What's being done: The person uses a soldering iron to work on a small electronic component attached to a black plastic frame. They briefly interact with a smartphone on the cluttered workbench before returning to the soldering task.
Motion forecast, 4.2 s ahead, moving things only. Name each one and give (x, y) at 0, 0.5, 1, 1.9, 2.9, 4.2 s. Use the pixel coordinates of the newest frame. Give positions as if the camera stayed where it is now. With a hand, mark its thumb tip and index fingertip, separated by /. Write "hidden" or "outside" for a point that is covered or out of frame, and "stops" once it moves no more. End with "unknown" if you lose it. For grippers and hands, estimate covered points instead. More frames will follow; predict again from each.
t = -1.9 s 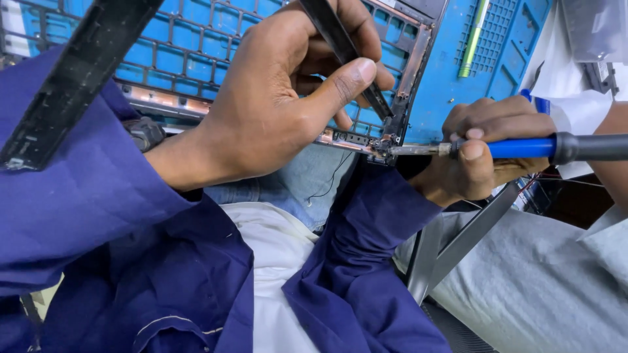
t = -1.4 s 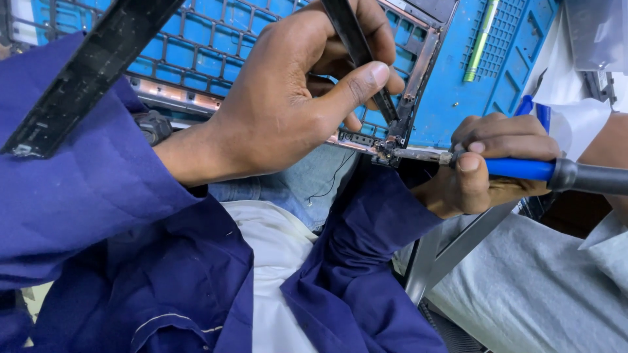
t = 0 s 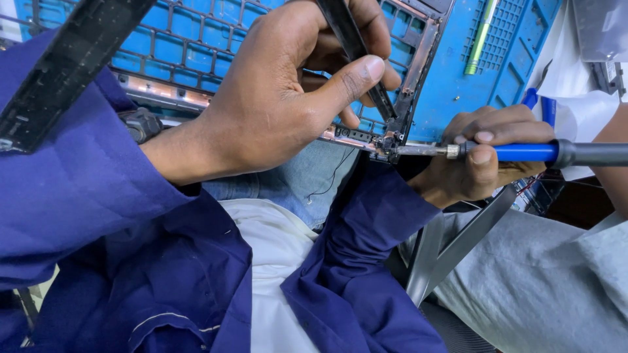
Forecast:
right hand: (479, 142)/(491, 141) (475, 134)/(488, 138) (473, 138)/(485, 140) (475, 139)/(485, 139) (471, 133)/(484, 137) (473, 131)/(485, 137)

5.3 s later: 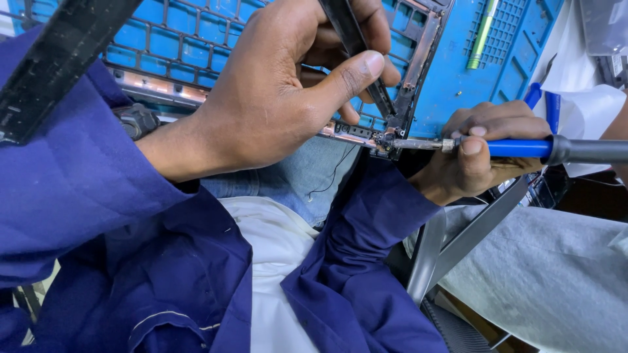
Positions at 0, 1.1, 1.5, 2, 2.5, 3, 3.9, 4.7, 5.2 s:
right hand: (470, 135)/(483, 136) (481, 122)/(491, 133) (475, 127)/(488, 134) (477, 122)/(490, 133) (476, 125)/(487, 133) (480, 123)/(490, 134) (477, 127)/(487, 132) (482, 123)/(492, 133) (477, 120)/(488, 132)

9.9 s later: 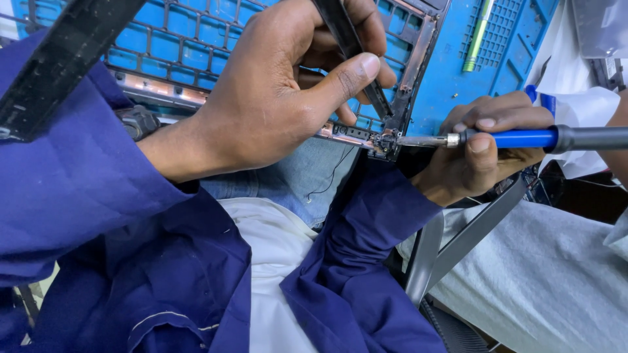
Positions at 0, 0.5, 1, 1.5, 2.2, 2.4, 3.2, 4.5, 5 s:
blue and gray soldering iron: (537, 138) (528, 137) (525, 140) (524, 148) (525, 146) (524, 147) (526, 148) (534, 145) (532, 147)
L-shaped black plastic bezel piece: (331, 8) (325, 5) (327, 5) (326, 6) (327, 6) (327, 5) (327, 7) outside outside
left hand: (376, 63)/(376, 51) (373, 63)/(373, 54) (375, 61)/(375, 53) (375, 61)/(375, 53) (374, 63)/(374, 55) (374, 63)/(374, 55) (375, 63)/(375, 55) (396, 59)/(387, 45) (393, 60)/(388, 47)
right hand: (478, 129)/(487, 130) (464, 131)/(480, 127) (463, 131)/(476, 130) (462, 138)/(475, 137) (465, 135)/(477, 135) (463, 138)/(476, 137) (465, 142)/(472, 137) (475, 138)/(483, 130) (471, 147)/(480, 132)

